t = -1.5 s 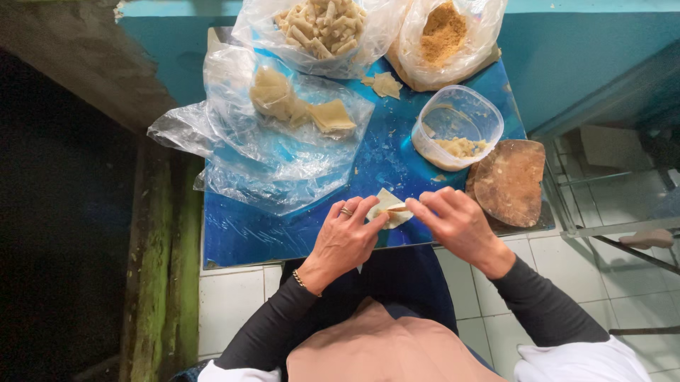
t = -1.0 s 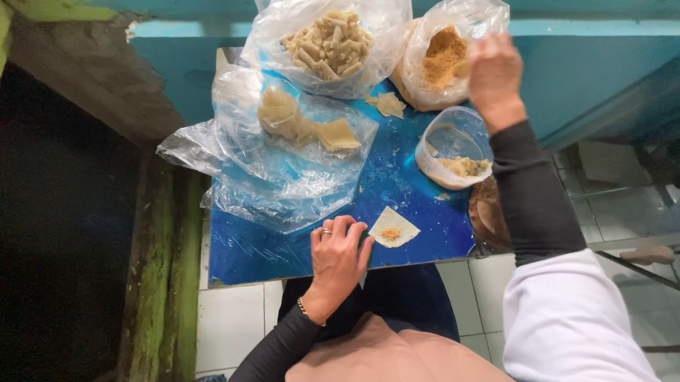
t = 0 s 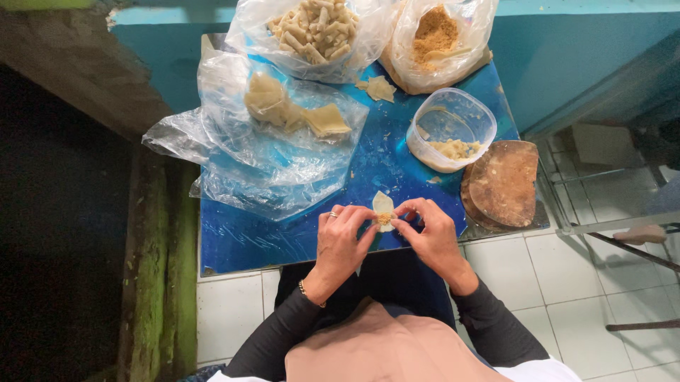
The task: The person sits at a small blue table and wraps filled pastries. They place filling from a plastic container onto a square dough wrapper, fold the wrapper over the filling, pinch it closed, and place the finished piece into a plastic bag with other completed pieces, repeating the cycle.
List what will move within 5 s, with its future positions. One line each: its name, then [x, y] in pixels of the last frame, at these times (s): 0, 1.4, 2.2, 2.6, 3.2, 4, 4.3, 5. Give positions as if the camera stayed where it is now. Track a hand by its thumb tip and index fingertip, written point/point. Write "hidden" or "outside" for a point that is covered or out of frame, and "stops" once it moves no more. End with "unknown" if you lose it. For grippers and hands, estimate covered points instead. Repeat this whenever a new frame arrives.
square dough wrapper (first pastry): [384, 213] [380, 205] [383, 201] [383, 200] [382, 187] hidden hidden hidden
left hand: [377, 227]/[373, 219] [377, 216]/[372, 211] [376, 210]/[374, 209] [376, 209]/[376, 204] [380, 188]/[374, 190] [360, 177]/[359, 165] [359, 175]/[360, 163] [324, 152]/[327, 142]
right hand: [395, 221]/[400, 210] [385, 214]/[385, 208] [386, 208]/[388, 201] [389, 202]/[390, 197] [386, 196]/[381, 177] [343, 118]/[341, 112] [338, 124]/[341, 121] [349, 84]/[345, 87]

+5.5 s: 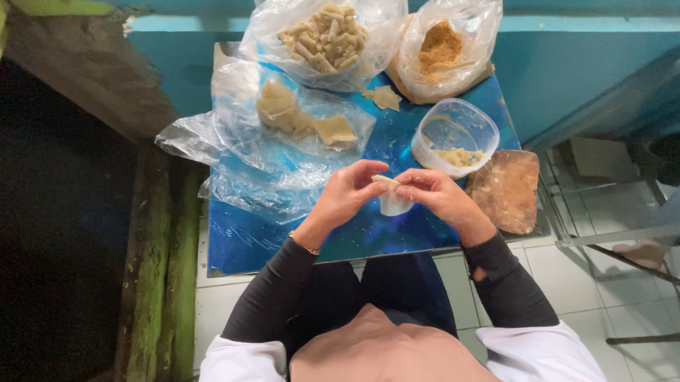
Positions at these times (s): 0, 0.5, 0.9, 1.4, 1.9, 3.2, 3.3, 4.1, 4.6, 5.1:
square dough wrapper (second pastry): [392, 195] [392, 214] [396, 217] stops
left hand: [386, 185]/[387, 169] [361, 227]/[372, 223] [363, 240]/[374, 226] stops
right hand: [402, 190]/[393, 188] [412, 243]/[394, 222] [454, 181]/[459, 162] [435, 205]/[413, 186] [422, 202]/[401, 188] [425, 209]/[393, 199] [425, 207]/[393, 198] [460, 172]/[461, 155] [442, 64]/[444, 64] [460, 56]/[459, 57]

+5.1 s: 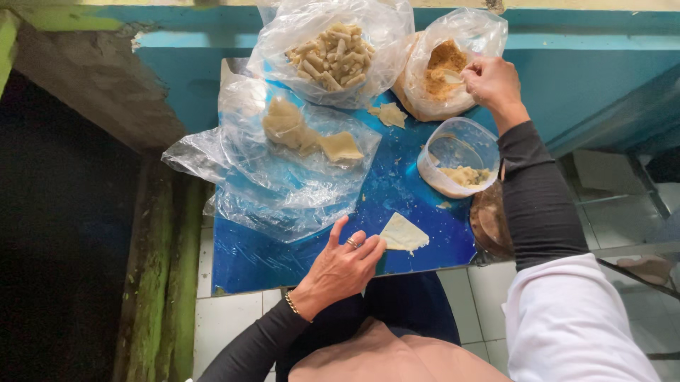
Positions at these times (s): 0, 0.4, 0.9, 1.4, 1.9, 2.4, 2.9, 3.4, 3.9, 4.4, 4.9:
small pale plastic spoon: [455, 77] [447, 122] [410, 228] [409, 229] [430, 204] [442, 149] [454, 93] stops
left hand: [371, 260]/[380, 242] [367, 260]/[376, 244] [371, 243]/[375, 237] [382, 255]/[400, 231] [371, 246]/[377, 233] [382, 251]/[374, 245] [382, 246]/[377, 238] [390, 248]/[390, 240] [392, 248]/[392, 236] [392, 240]/[389, 237] [386, 230]/[386, 225]
right hand: [464, 71]/[463, 73] [465, 117]/[461, 119] [422, 222]/[421, 218] [421, 223]/[418, 217] [446, 196]/[444, 192] [450, 69]/[453, 72] [417, 239]/[423, 233] [409, 248]/[414, 234] [404, 255]/[405, 235] [398, 237]/[400, 231] [405, 241]/[400, 232]

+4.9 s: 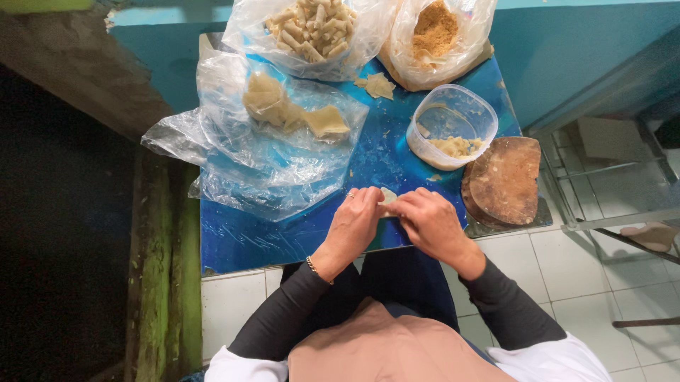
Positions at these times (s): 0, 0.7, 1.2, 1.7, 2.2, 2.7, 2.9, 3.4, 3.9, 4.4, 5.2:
square dough wrapper (second pastry): [387, 203] [385, 199] [383, 199] [384, 199] [386, 199] [387, 196] [386, 196] [383, 192] [380, 194] [375, 182] [371, 184]
left hand: [378, 206]/[377, 201] [379, 210]/[378, 208] [377, 211]/[376, 210] [380, 214]/[380, 204] [379, 207]/[377, 204] [380, 205]/[382, 198] [373, 201]/[382, 196] [381, 198]/[377, 185] [383, 197]/[381, 193] [373, 191]/[368, 185] [365, 189]/[367, 170]
right hand: [398, 217]/[392, 208] [392, 213]/[391, 207] [389, 203]/[389, 198] [389, 205]/[389, 198] [392, 206]/[394, 200] [393, 201]/[392, 191] [390, 202]/[390, 194] [390, 196]/[391, 183] [393, 198]/[386, 185] [414, 180]/[416, 149] [463, 163]/[460, 153]

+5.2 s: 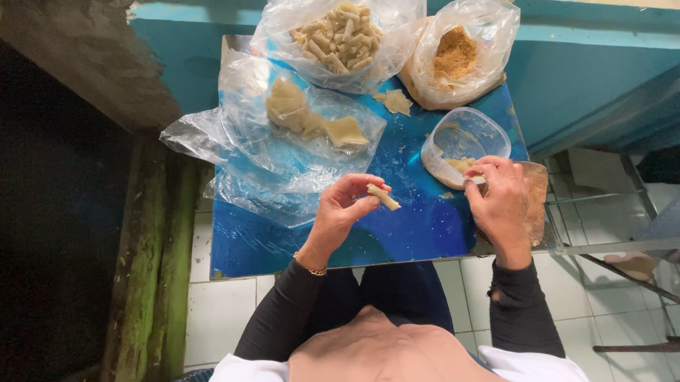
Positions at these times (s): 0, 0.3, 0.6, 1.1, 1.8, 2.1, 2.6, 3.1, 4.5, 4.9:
small stack of dough wrappers: [345, 132] [345, 132] [345, 132] [345, 132] [345, 132] [345, 132] [357, 116] [338, 138] [335, 124] [325, 133]
left hand: [377, 201]/[380, 183] [377, 200]/[381, 184] [378, 201]/[382, 186] [377, 200]/[381, 188] [343, 192]/[343, 177] [343, 204]/[345, 191] [324, 166]/[332, 154] [339, 150]/[349, 138] [329, 125]/[331, 112] [313, 135]/[310, 118]
right hand: [471, 183]/[469, 173] [442, 206]/[425, 184] [423, 201]/[390, 188] [415, 215]/[400, 202] [384, 40]/[385, 37] [344, 135]/[348, 127] [360, 112]/[359, 110] [350, 151]/[354, 135] [401, 232]/[390, 221] [403, 245]/[390, 225]

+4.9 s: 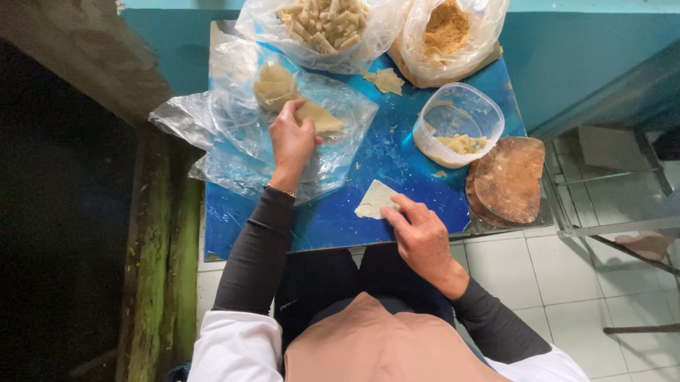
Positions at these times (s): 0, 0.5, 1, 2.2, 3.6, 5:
left hand: [308, 120]/[305, 103] [374, 216]/[377, 203] [364, 223]/[370, 212] [371, 227]/[377, 210] [364, 222]/[365, 212] [363, 220]/[363, 212]
right hand: [398, 226]/[384, 207] [470, 165]/[472, 156] [469, 166]/[475, 151] [416, 200]/[392, 194] [474, 41]/[474, 43] [472, 46]/[476, 45]

